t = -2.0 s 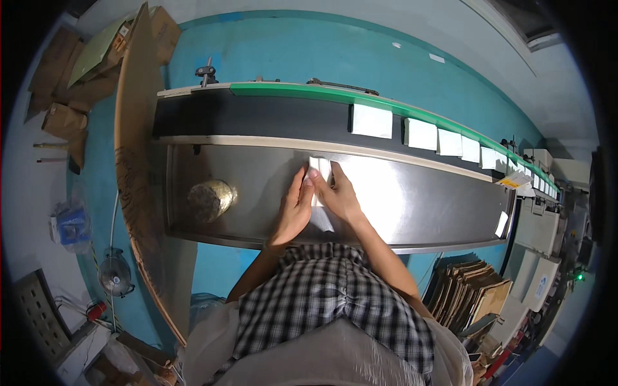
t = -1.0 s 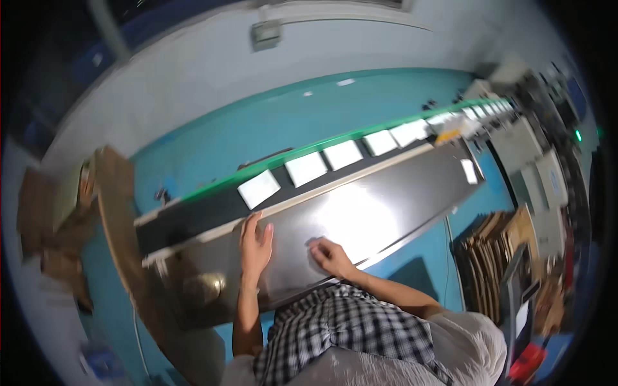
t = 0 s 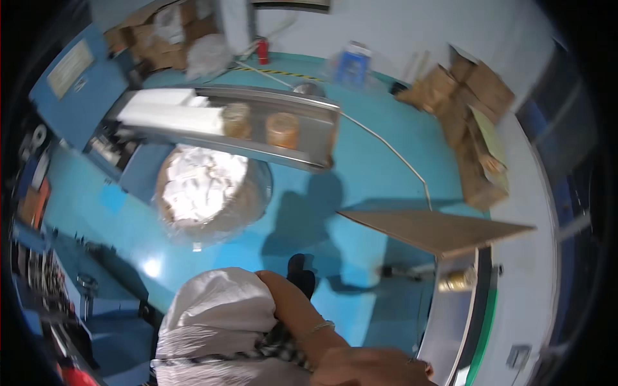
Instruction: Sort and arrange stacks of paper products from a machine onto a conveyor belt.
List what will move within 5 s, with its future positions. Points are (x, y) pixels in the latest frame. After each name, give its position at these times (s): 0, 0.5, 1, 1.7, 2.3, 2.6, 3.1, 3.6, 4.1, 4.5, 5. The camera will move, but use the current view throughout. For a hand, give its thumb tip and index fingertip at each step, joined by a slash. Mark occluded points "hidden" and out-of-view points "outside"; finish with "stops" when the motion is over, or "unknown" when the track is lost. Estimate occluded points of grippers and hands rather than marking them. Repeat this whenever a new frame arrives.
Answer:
orange-brown cylindrical weight: (282, 130) (282, 130) (278, 123) (190, 94) stops
long row of folded white tissues: (174, 118) (174, 118) (174, 118) (174, 118) (174, 118) (178, 124) (176, 126) (178, 124) (180, 121) (185, 119) (214, 126)
left hand: outside (244, 127)/(241, 135) (195, 106)/(197, 96) (174, 99)/(171, 92) (206, 135)/(197, 117) (153, 122)/(135, 131) (140, 119)/(126, 131) (141, 118)/(128, 130) (143, 119)/(132, 128) (152, 112)/(142, 115) (179, 109)/(171, 112)
right hand: (427, 358)/(428, 357) (383, 263)/(386, 262) (270, 130)/(285, 97) (202, 96)/(214, 87) (220, 129)/(232, 113) (204, 135)/(218, 112) (211, 137)/(220, 114) (211, 136)/(220, 113) (214, 135)/(224, 108) (210, 114)/(227, 101) (266, 122)/(287, 118)

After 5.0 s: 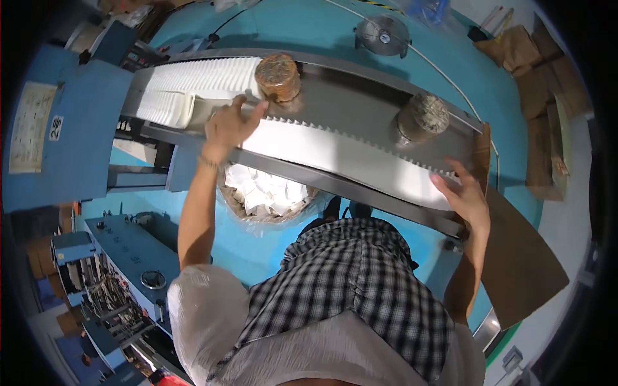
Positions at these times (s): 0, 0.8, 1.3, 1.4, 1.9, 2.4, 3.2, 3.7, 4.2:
long row of folded white tissues: (340, 157) (415, 182) outside outside outside (465, 375) outside outside (476, 385)
left hand: (268, 112)/(245, 105) (296, 164)/(291, 116) (477, 308)/(531, 314) (491, 347)/(525, 354) (457, 350)/(476, 347) (479, 336)/(490, 321) (440, 382)/(448, 382) (444, 382)/(450, 378) (446, 379)/(453, 378)
right hand: (426, 184)/(436, 163) (413, 207)/(442, 177) (471, 370)/(491, 382) outside (423, 379)/outside outside (441, 382)/(437, 376) (443, 385)/(441, 380) (445, 379)/(444, 374)

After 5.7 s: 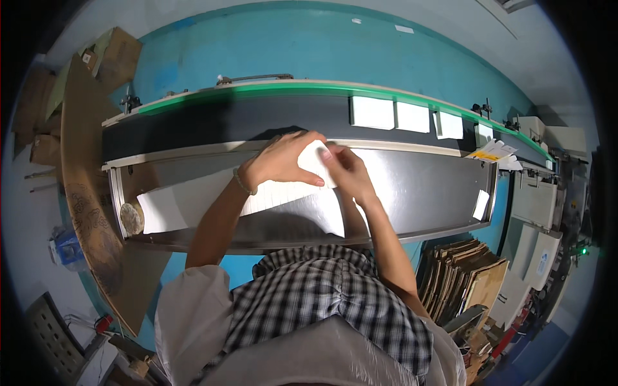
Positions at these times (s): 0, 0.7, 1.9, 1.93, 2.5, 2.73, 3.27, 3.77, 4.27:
long row of folded white tissues: (227, 191) (222, 190) (214, 185) (211, 182) (207, 182) (205, 180) (204, 178) (206, 179) (208, 183)
small white tissue stack: (326, 162) (411, 98) (411, 98) (411, 98) (411, 98) (411, 98) hidden hidden hidden
small white tissue stack: hidden (326, 160) (403, 106) (403, 106) (403, 106) (403, 106) (403, 106) hidden hidden
small white tissue stack: hidden hidden (289, 118) (285, 103) (349, 70) stops
small white tissue stack: hidden hidden hidden hidden hidden (265, 147) (300, 71) stops
small white tissue stack: hidden hidden hidden hidden hidden hidden (239, 141) (248, 74) (248, 74)
small white tissue stack: hidden hidden hidden hidden hidden hidden hidden (268, 150) (349, 84)
left hand: (318, 184)/(323, 141) (309, 184)/(311, 140) (293, 178)/(292, 139) (292, 176)/(292, 138) (284, 174)/(284, 137) (277, 173)/(277, 135) (271, 174)/(271, 135) (266, 170)/(266, 132) (259, 171)/(259, 134)
right hand: (328, 151)/(329, 152) (323, 157)/(321, 163) (320, 136)/(318, 139) (321, 129)/(318, 134) (293, 138)/(298, 140) (292, 153)/(292, 157) (281, 150)/(284, 153) (273, 148)/(279, 153) (262, 148)/(271, 148)

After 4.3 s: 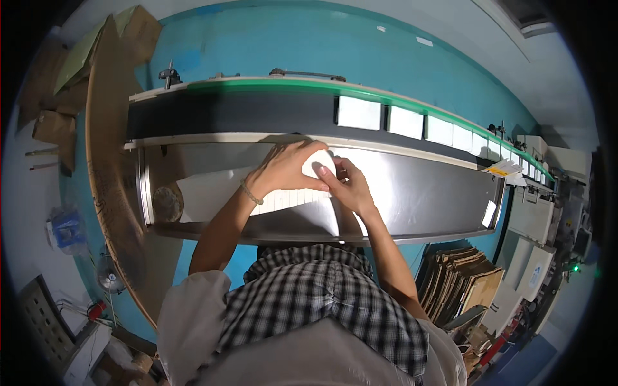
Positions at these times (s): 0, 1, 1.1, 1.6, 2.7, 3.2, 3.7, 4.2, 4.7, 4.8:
long row of folded white tissues: (266, 193) (258, 190) (258, 188) (255, 190) (248, 191) (247, 193) (242, 189) (230, 184) (223, 180) (221, 179)
small white tissue stack: hidden (324, 163) (329, 158) (374, 110) (374, 110) (374, 110) hidden hidden hidden hidden
small white tissue stack: hidden hidden hidden (311, 162) (411, 113) (411, 113) (411, 113) (411, 113) hidden hidden
small white tissue stack: hidden hidden hidden hidden (300, 159) (359, 97) stops
small white tissue stack: hidden hidden hidden hidden hidden (273, 110) (289, 85) stops
small white tissue stack: hidden hidden hidden hidden hidden hidden (254, 157) (258, 116) (244, 85) (244, 85)
left hand: (323, 188)/(325, 150) (311, 183)/(315, 139) (311, 185)/(312, 144) (305, 184)/(305, 146) (292, 186)/(292, 146) (290, 185)/(289, 147) (288, 180)/(286, 145) (272, 175)/(272, 139) (261, 172)/(261, 134) (256, 171)/(257, 136)
right hand: (326, 164)/(329, 163) (328, 160)/(322, 167) (331, 158)/(331, 159) (323, 163)/(322, 165) (308, 155)/(305, 160) (298, 116)/(294, 122) (296, 140)/(302, 142) (299, 127)/(300, 129) (277, 147)/(279, 152) (278, 144)/(280, 145)

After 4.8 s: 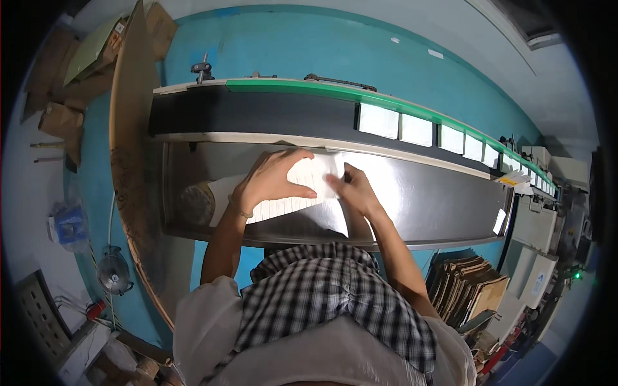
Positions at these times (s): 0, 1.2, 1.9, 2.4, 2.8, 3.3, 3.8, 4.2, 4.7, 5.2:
long row of folded white tissues: (270, 203) (255, 193) (249, 189) (244, 187) (235, 185) (234, 182) (223, 178) (216, 177) (210, 165) (195, 164)
small white tissue stack: (331, 174) (387, 111) (387, 111) (387, 111) (387, 111) hidden hidden hidden hidden hidden
small white tissue stack: hidden hidden (279, 163) (330, 100) (330, 100) (330, 100) (330, 100) (330, 100) (330, 100) hidden
small white tissue stack: hidden hidden hidden hidden (263, 159) (294, 97) stops
small white tissue stack: hidden hidden hidden hidden hidden (251, 160) (275, 96) stops
small white tissue stack: hidden hidden hidden hidden hidden hidden hidden (231, 153) (232, 96) (232, 96)
left hand: (313, 196)/(312, 157) (292, 182)/(289, 149) (280, 178)/(277, 148) (273, 176)/(268, 150) (261, 177)/(259, 149) (257, 174)/(254, 147) (246, 170)/(242, 145) (234, 171)/(232, 145) (221, 170)/(220, 140) (207, 167)/(204, 145)
right hand: (332, 166)/(330, 165) (302, 149)/(306, 152) (282, 150)/(286, 152) (301, 120)/(296, 126) (274, 161)/(277, 160) (257, 158)/(264, 161) (262, 137)/(264, 140) (252, 155)/(255, 154) (222, 152)/(228, 153) (222, 155)/(225, 158)

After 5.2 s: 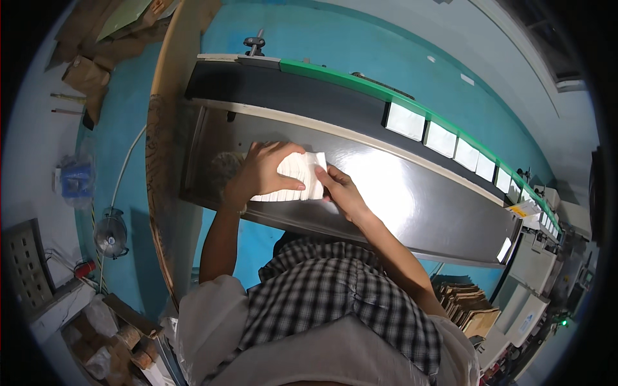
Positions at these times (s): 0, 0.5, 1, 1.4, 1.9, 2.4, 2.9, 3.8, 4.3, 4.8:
long row of folded white tissues: (283, 179) (261, 166) (250, 167) (273, 154) (259, 151) (250, 149) (245, 142) (245, 135) (243, 133) (251, 125)
small white tissue stack: (316, 175) (361, 106) (361, 106) (361, 106) (361, 106) hidden hidden hidden hidden hidden
small white tissue stack: hidden hidden hidden hidden hidden (237, 141) (275, 121) (310, 83) stops
small white tissue stack: hidden hidden hidden hidden hidden hidden hidden (211, 114) (289, 97) (273, 76)
left hand: (301, 188)/(301, 155) (266, 170)/(256, 150) (246, 172)/(222, 160) (263, 159)/(240, 134) (250, 145)/(232, 137) (258, 160)/(235, 121) (251, 150)/(236, 118) (255, 140)/(233, 111) (257, 144)/(239, 112) (263, 138)/(235, 109)
right hand: (315, 171)/(312, 173) (276, 160)/(283, 159) (275, 157)/(279, 157) (302, 155)/(305, 157) (285, 148)/(293, 147) (268, 152)/(275, 151) (308, 129)/(311, 128) (259, 131)/(271, 132) (325, 111)/(328, 112) (272, 128)/(273, 132)

